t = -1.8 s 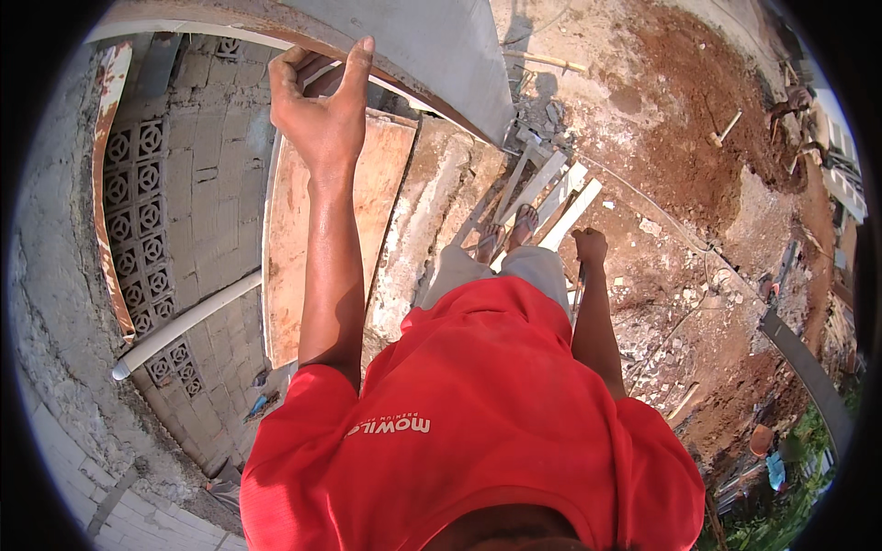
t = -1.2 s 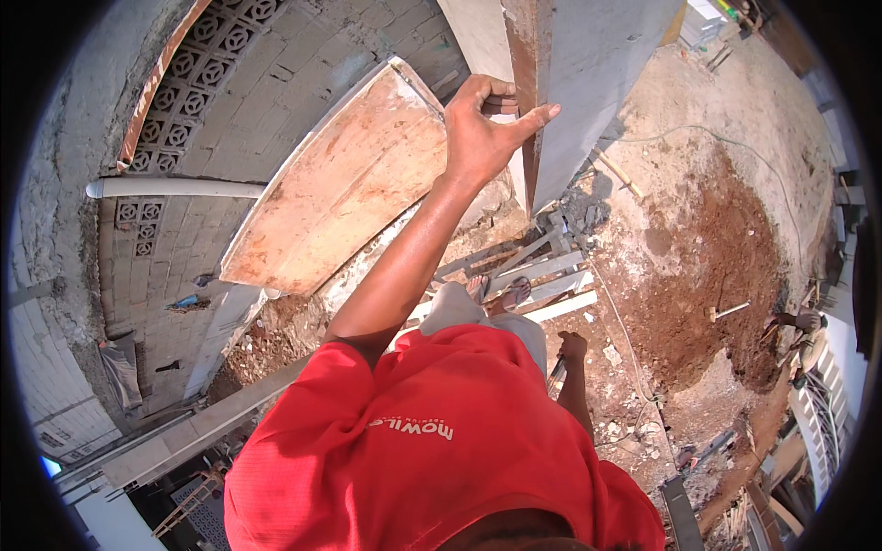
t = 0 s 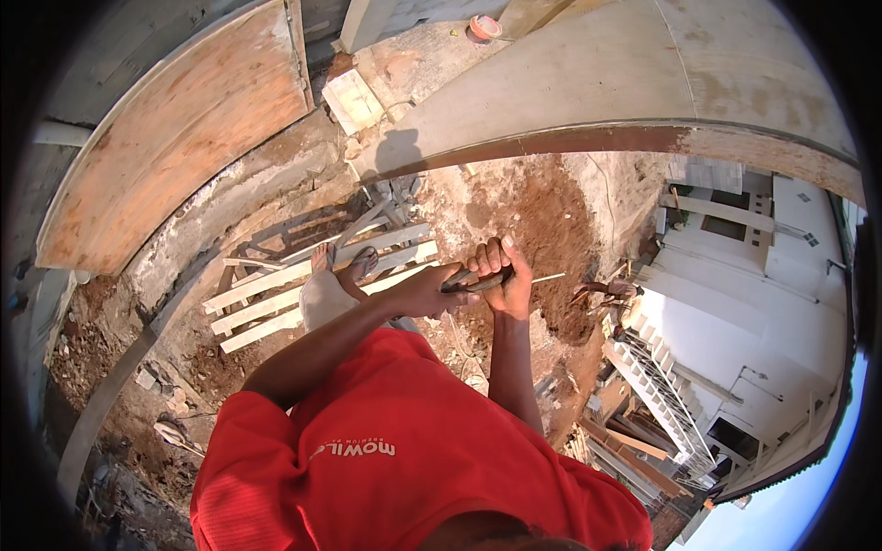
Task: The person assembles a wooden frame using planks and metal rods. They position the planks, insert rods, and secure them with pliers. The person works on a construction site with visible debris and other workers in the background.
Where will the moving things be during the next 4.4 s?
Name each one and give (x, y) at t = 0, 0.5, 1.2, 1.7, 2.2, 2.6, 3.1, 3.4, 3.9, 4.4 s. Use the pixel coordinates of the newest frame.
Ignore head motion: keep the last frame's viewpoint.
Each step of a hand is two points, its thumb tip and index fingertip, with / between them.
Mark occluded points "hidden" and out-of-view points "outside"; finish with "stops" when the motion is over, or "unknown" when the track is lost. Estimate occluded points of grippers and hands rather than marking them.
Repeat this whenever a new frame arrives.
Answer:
metal pincer pliers with orange-marked handles: (477, 281) (388, 249) (382, 234) (384, 235) (351, 262) (331, 289) (329, 283) (304, 286) (298, 288) (311, 291)
thin metal tie wire: hidden (369, 171) hidden hidden hidden hidden (247, 227) hidden hidden hidden
left hand: (477, 302)/(465, 283) (392, 221)/(399, 226) (373, 209)/(389, 215) (369, 200)/(373, 198) (299, 210)/(322, 210) (261, 222)/(275, 239) (247, 223)/(270, 232) (217, 253)/(243, 251) (216, 324)/(233, 310) (239, 340)/(250, 313)
right hand: (511, 238)/(508, 262) (409, 285)/(405, 256) (401, 274)/(393, 273) (406, 267)/(400, 266) (380, 289)/(377, 291) (373, 301)/(361, 312) (359, 271)/(352, 302) (327, 283)/(329, 288) (315, 275)/(315, 275) (318, 287)/(325, 289)

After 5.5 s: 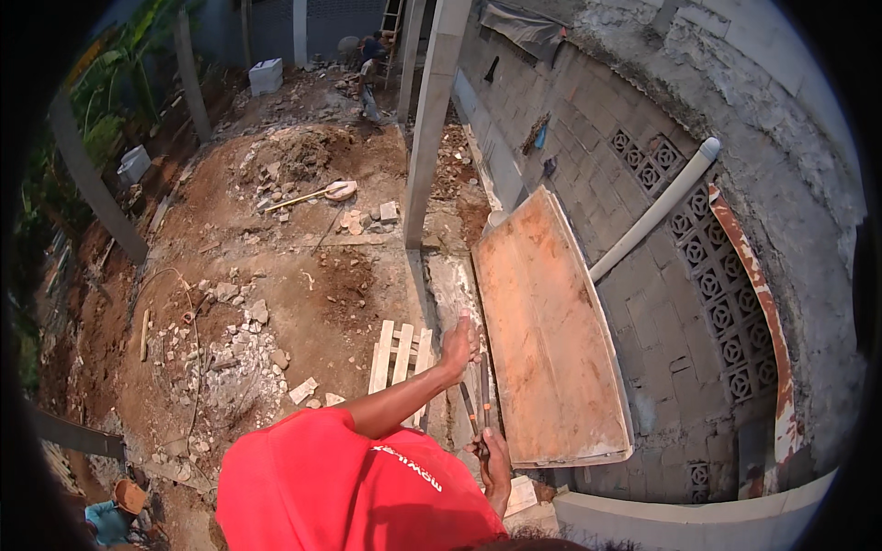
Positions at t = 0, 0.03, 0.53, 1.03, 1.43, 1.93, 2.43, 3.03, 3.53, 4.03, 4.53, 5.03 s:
metal pincer pliers with orange-marked handles: (478, 410) (478, 412) (480, 439) (487, 445) (524, 425) (518, 425) outside outside outside outside (516, 400) (490, 395)
thin metal tie wire: hidden hidden (440, 260) (513, 408) (531, 419) (533, 405) hidden hidden hidden (484, 353) (509, 324) (455, 354)
left hand: (463, 312)/(468, 339) (455, 307)/(462, 333) (440, 253)/(435, 282) (509, 433)/(503, 421) (518, 451)/(503, 433) (521, 440)/(514, 428) (392, 370)/(386, 360) (432, 375)/(426, 373) (382, 361)/(374, 353) (485, 357)/(471, 367) (517, 323)/(507, 345) (439, 302)/(446, 325)
right hand: (490, 429)/(481, 436) (486, 431)/(479, 437) (490, 458)/(491, 454) (520, 455)/(517, 452) (547, 425)/(551, 417) (487, 439)/(483, 441) outside outside outside (568, 536)/(561, 542) (503, 396)/(498, 394) (474, 386)/(463, 386)

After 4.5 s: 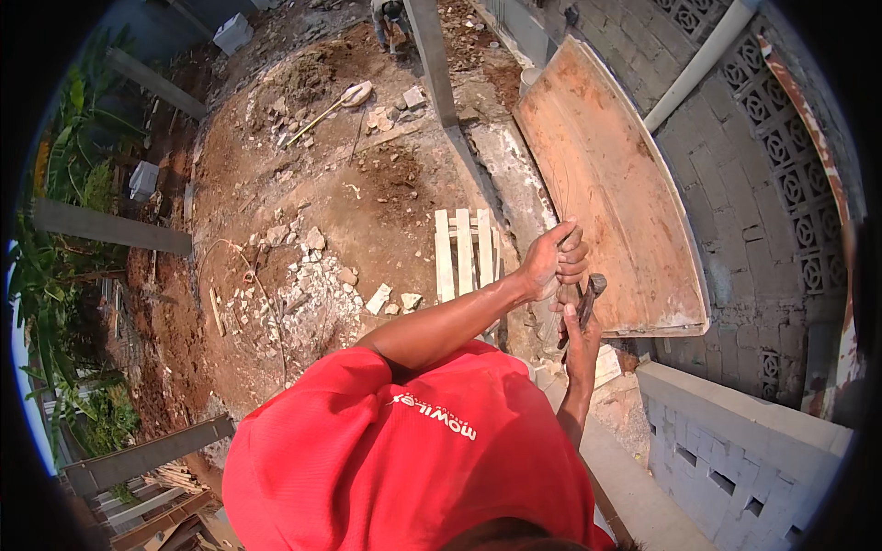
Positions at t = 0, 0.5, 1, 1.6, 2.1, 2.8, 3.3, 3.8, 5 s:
metal pincer pliers with orange-marked handles: (583, 309) (552, 308) (555, 313) (539, 309) (559, 327) (541, 315) (555, 336) (608, 318) (609, 320)
thin metal tie wire: (562, 220) (503, 268) (522, 249) (519, 242) (504, 263) (518, 248) (505, 275) (533, 278) (536, 268)
left hand: (572, 217)/(563, 248) (471, 210)/(485, 238) (494, 184)/(525, 192) (499, 180)/(517, 169) (490, 200)/(494, 180) (501, 189)/(515, 183) (494, 201)/(502, 198) (483, 216)/(489, 203) (485, 224)/(496, 213)
right hand: (567, 307)/(562, 301) (532, 301)/(520, 300) (531, 319)/(525, 302) (519, 319)/(522, 318) (536, 334)/(536, 334) (522, 323)/(528, 325) (531, 342)/(530, 338) (589, 312)/(586, 311) (591, 308)/(589, 313)

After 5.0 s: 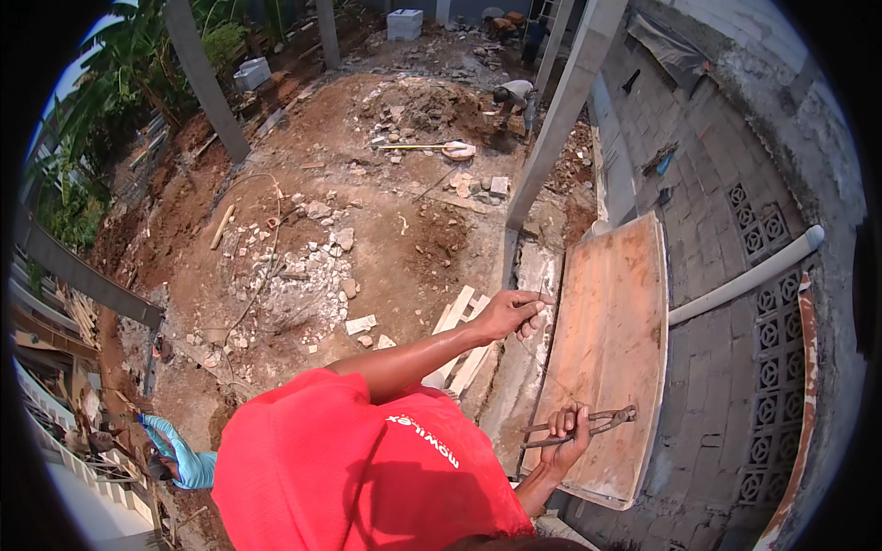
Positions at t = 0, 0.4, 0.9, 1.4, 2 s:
metal pincer pliers with orange-marked handles: (587, 426) (533, 395) (537, 413) (572, 402) (574, 390)
thin metal tie wire: (557, 358) (544, 332) (527, 338) (512, 349) (510, 350)
left hand: (542, 305)/(550, 303) (569, 280)/(580, 281) (537, 269)/(543, 272) (506, 292)/(505, 295) (487, 279)/(485, 284)
right hand: (579, 409)/(574, 413) (515, 395)/(515, 399) (511, 415)/(518, 419) (559, 397)/(555, 397) (566, 376)/(561, 387)

